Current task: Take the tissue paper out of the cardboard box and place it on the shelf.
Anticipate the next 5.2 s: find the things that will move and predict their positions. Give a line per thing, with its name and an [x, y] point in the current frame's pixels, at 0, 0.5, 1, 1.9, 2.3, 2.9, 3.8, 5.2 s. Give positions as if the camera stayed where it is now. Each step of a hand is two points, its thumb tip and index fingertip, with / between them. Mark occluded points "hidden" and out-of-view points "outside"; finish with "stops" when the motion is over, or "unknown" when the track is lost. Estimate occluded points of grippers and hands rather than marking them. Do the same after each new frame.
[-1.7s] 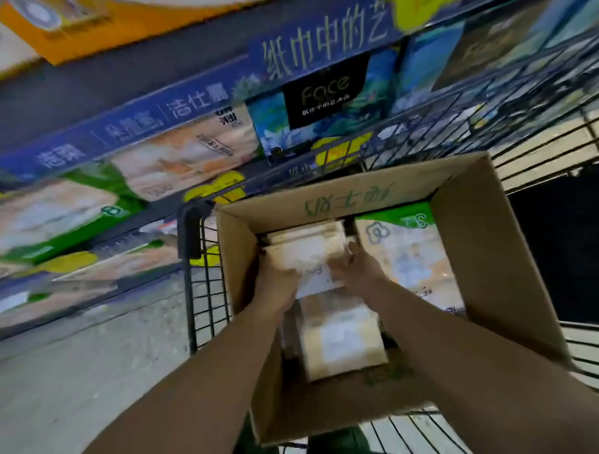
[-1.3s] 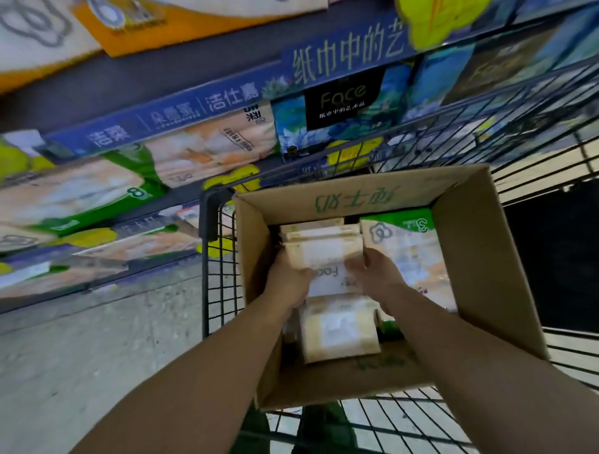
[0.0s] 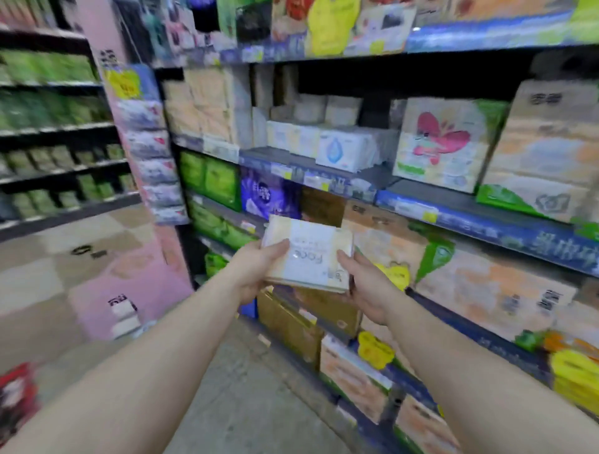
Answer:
beige Face tissue packs: [309, 255] [251, 177] [275, 136] [273, 134] [274, 144] [270, 136] stops
left hand: [289, 245]/[289, 246] [235, 169]/[238, 171] [261, 131]/[263, 124] [269, 126]/[278, 109] [266, 139]/[273, 136] [257, 138]/[257, 129] [280, 147]/[286, 138] outside
right hand: [337, 253]/[329, 254] [265, 183]/[264, 179] [281, 143]/[289, 138] [266, 118]/[275, 105] [271, 151]/[285, 149] [275, 144]/[275, 142] [283, 142]/[295, 137] outside

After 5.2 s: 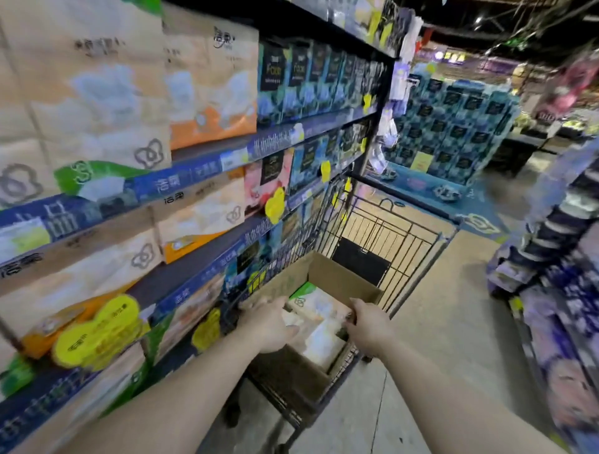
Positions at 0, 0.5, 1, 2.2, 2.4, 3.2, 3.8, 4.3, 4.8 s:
beige Face tissue packs: [321, 344] [321, 344] [318, 337] [295, 292] [239, 315] hidden hidden hidden hidden
left hand: [301, 324]/[284, 292] [308, 319]/[294, 313] [322, 341]/[307, 342] [292, 304]/[282, 303] [235, 332]/[213, 345] unknown
right hand: [343, 320]/[349, 298] [335, 296]/[332, 289] [324, 323]/[324, 325] [302, 286]/[299, 285] [247, 294]/[234, 300] unknown

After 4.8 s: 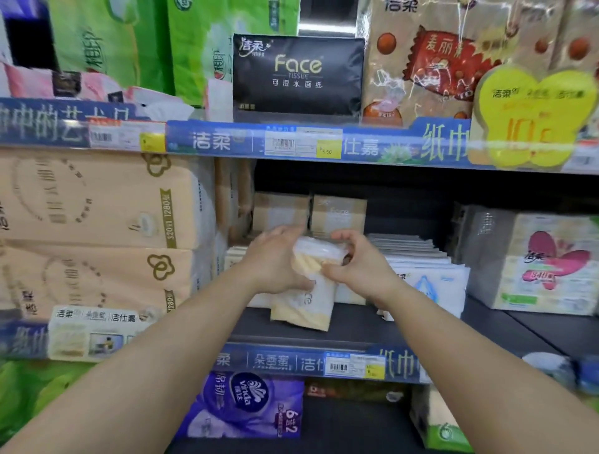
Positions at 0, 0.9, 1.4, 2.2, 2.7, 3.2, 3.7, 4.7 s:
beige Face tissue packs: [309, 284] [326, 291] [339, 294] [339, 286] [343, 282] stops
left hand: [314, 283]/[302, 225] [307, 304]/[304, 290] [304, 310]/[306, 302] [323, 299]/[323, 284] [484, 355]/[449, 322] outside outside outside
right hand: [322, 266]/[329, 234] [360, 298]/[362, 281] [354, 306]/[357, 301] [359, 303]/[352, 292] [506, 359]/[503, 331] outside outside outside

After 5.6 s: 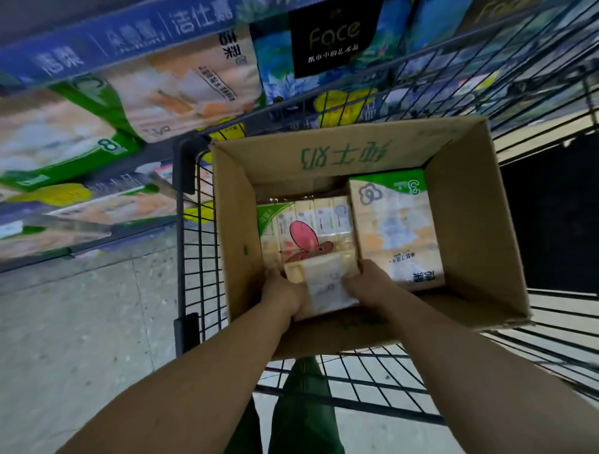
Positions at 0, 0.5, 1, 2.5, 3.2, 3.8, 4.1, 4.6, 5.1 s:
beige Face tissue packs: [323, 284] [248, 201] hidden hidden hidden hidden hidden hidden hidden
left hand: [303, 278]/[284, 264] [205, 190]/[207, 203] unknown
right hand: [343, 278]/[347, 272] [277, 204]/[288, 179] unknown

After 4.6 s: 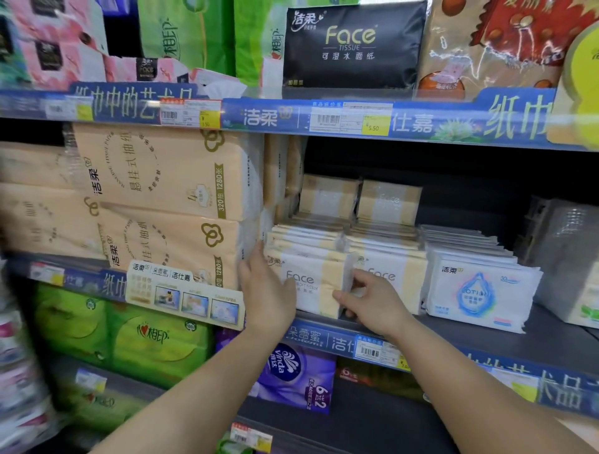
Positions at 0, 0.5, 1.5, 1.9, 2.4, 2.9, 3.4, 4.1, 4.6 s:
beige Face tissue packs: [308, 281] [293, 269] hidden hidden hidden hidden hidden hidden hidden
left hand: [289, 278]/[258, 242] [296, 287]/[298, 258] outside unknown
right hand: [335, 291]/[333, 281] [319, 283]/[323, 274] outside unknown

